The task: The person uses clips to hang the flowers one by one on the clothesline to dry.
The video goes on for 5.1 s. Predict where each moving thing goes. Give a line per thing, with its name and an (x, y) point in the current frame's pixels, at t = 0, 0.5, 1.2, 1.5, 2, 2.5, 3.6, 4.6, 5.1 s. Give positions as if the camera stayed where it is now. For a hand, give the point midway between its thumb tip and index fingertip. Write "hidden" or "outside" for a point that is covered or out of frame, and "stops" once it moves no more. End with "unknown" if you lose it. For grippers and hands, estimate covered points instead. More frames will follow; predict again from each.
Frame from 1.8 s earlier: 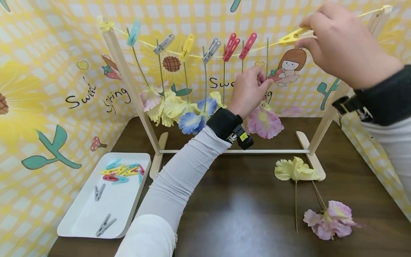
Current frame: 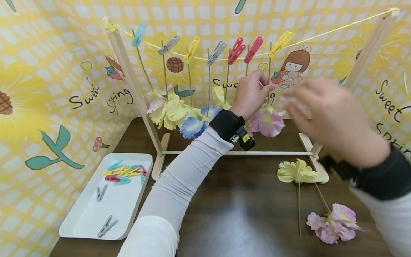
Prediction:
gray clothes clip: (107, 226) (107, 226) (107, 226) (107, 226) hidden hidden (230, 194) (254, 192) (288, 185)

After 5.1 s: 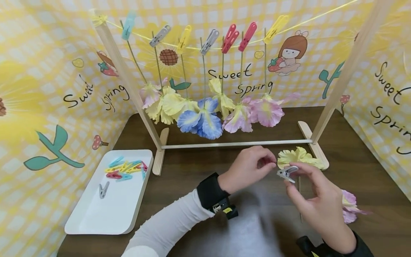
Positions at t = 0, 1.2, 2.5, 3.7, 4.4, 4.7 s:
gray clothes clip: (286, 173) (304, 181) (320, 176) (339, 173) stops
yellow artificial flower: (299, 158) (299, 158) (302, 140) (307, 210) (297, 213) (295, 212)
left hand: (269, 164) (301, 186) (299, 167) (294, 169) (283, 178) (280, 181)
right hand: (283, 172) (299, 180) (317, 173) (335, 173) stops

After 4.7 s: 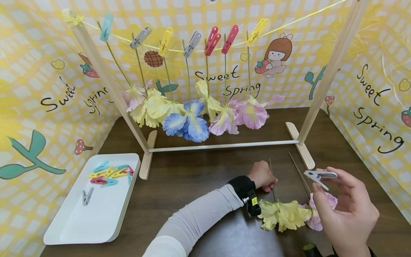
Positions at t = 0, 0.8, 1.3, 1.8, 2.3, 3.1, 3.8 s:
gray clothes clip: (319, 177) (318, 177) (318, 177) (322, 172) (347, 150) (347, 31) (295, 11)
yellow artificial flower: (283, 213) (282, 211) (282, 212) (288, 215) (299, 207) (302, 114) (284, 103)
left hand: (267, 182) (268, 188) (268, 188) (277, 184) (293, 166) (290, 74) (273, 70)
right hand: (315, 176) (314, 176) (315, 176) (320, 170) (346, 145) (345, 32) (296, 9)

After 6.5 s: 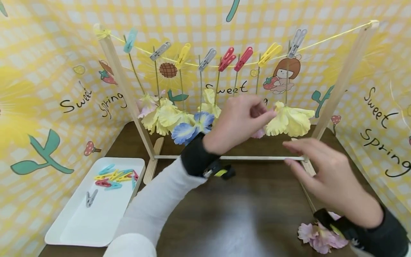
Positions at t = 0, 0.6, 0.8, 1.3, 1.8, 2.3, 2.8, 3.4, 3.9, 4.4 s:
gray clothes clip: (91, 198) (91, 198) (91, 198) (91, 198) (91, 198) (91, 198) (91, 197) (91, 196) (96, 199) (114, 177)
left hand: (263, 118) (161, 167) (133, 177) (113, 200) (109, 210) (103, 206) (94, 208) (92, 210) (95, 211) (115, 188)
right hand: (277, 152) (238, 194) (232, 199) (231, 203) (228, 202) (230, 200) (230, 198) stops

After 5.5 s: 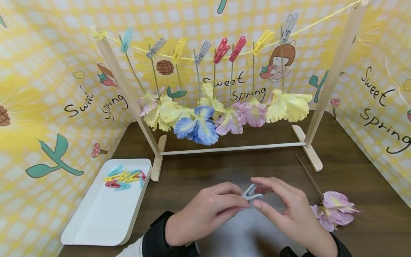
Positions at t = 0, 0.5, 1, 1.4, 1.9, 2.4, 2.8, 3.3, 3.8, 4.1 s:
gray clothes clip: (250, 195) (275, 189) (325, 186) (337, 187) (342, 188) (341, 187) (356, 183) (391, 124) (361, 57) (342, 29)
pink artificial flower: (334, 209) (334, 209) (334, 209) (334, 209) (334, 209) (329, 211) (333, 211) (357, 148) (343, 110) (333, 100)
left hand: (238, 208) (256, 194) (288, 157) (293, 157) (300, 171) (299, 173) (312, 167) (338, 107) (317, 64) (309, 57)
right hand: (246, 190) (275, 185) (327, 183) (339, 185) (343, 186) (342, 186) (360, 180) (391, 119) (361, 52) (345, 23)

